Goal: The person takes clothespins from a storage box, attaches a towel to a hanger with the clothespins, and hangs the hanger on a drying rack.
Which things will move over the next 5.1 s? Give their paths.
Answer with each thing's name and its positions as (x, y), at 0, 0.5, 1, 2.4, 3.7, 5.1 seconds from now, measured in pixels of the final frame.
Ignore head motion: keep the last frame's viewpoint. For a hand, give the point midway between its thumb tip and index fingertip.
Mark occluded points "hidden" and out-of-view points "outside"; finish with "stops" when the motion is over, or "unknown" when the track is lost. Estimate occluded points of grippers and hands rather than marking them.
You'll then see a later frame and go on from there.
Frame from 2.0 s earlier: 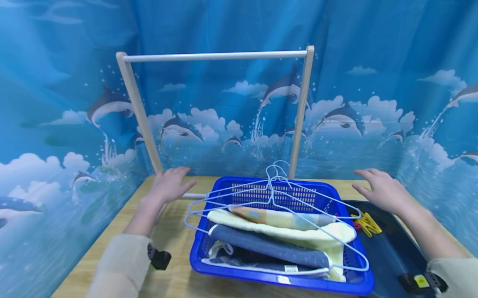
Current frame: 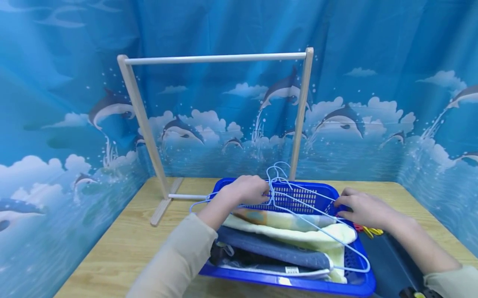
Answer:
light blue wire hanger: (273, 204) (273, 205) (270, 197) (266, 185) (254, 191) (256, 188)
left hand: (264, 200) (261, 206) (260, 198) (250, 191) (219, 205) (208, 198)

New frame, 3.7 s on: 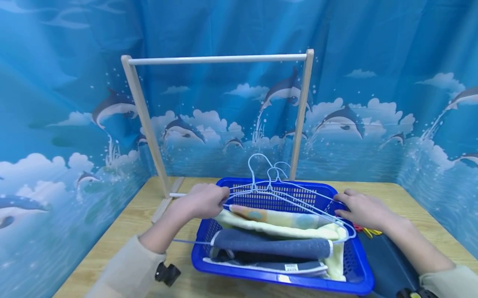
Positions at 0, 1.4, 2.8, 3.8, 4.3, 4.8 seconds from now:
light blue wire hanger: (255, 190) (257, 187) (258, 163) (251, 147) (245, 131) (232, 116)
dark blue cartoon towel: (270, 249) (270, 250) (273, 240) (272, 232) (271, 227) (269, 221)
left hand: (220, 204) (210, 197) (214, 169) (205, 156) (197, 143) (187, 134)

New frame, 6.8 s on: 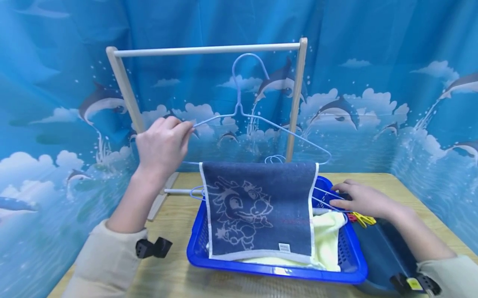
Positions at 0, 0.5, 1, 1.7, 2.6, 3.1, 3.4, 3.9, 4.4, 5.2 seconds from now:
light blue wire hanger: (239, 113) (240, 116) (239, 119) (239, 120) (242, 122) stops
left hand: (192, 125) (192, 129) (192, 132) (192, 134) (196, 135) stops
right hand: (330, 197) (347, 194) (353, 202) (349, 200) (349, 212) (353, 210) (355, 208) (366, 196) (371, 189) (368, 175)

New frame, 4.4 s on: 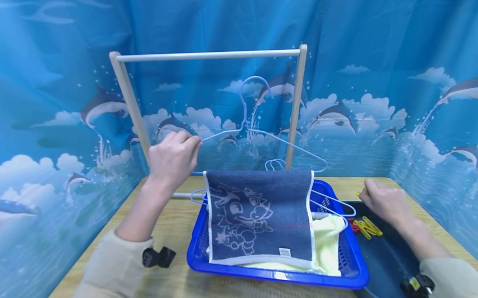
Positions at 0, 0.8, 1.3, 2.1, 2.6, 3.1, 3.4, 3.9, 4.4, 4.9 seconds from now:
yellow clothespin: hidden (359, 180) (346, 170) (334, 163) (327, 166) (323, 165) (320, 165) (298, 163) (280, 162) (267, 164)
right hand: (370, 192) (368, 179) (350, 175) (337, 174) (332, 177) (327, 175) (322, 173) (300, 171) (281, 168) (267, 165)

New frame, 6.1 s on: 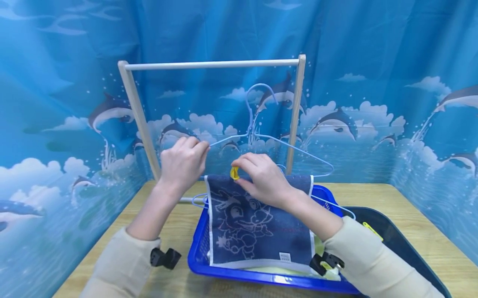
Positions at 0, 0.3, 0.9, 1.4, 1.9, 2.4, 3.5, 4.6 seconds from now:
yellow clothespin: (235, 173) (228, 176) (219, 176) (219, 177) (218, 177) (219, 175) (219, 176) (219, 178)
right hand: (232, 174) (227, 177) (219, 177) (219, 176) (217, 176) (216, 176) (268, 179) (337, 184)

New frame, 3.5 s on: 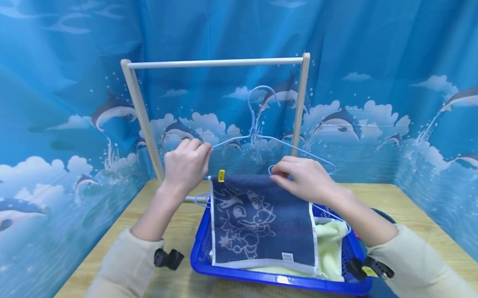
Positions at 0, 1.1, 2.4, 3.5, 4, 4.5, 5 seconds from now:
yellow clothespin: (378, 233) (378, 233) (378, 233) (378, 233) (378, 237) (379, 240) (379, 243)
right hand: (271, 179) (341, 184) (357, 205) (363, 218) (366, 230) stops

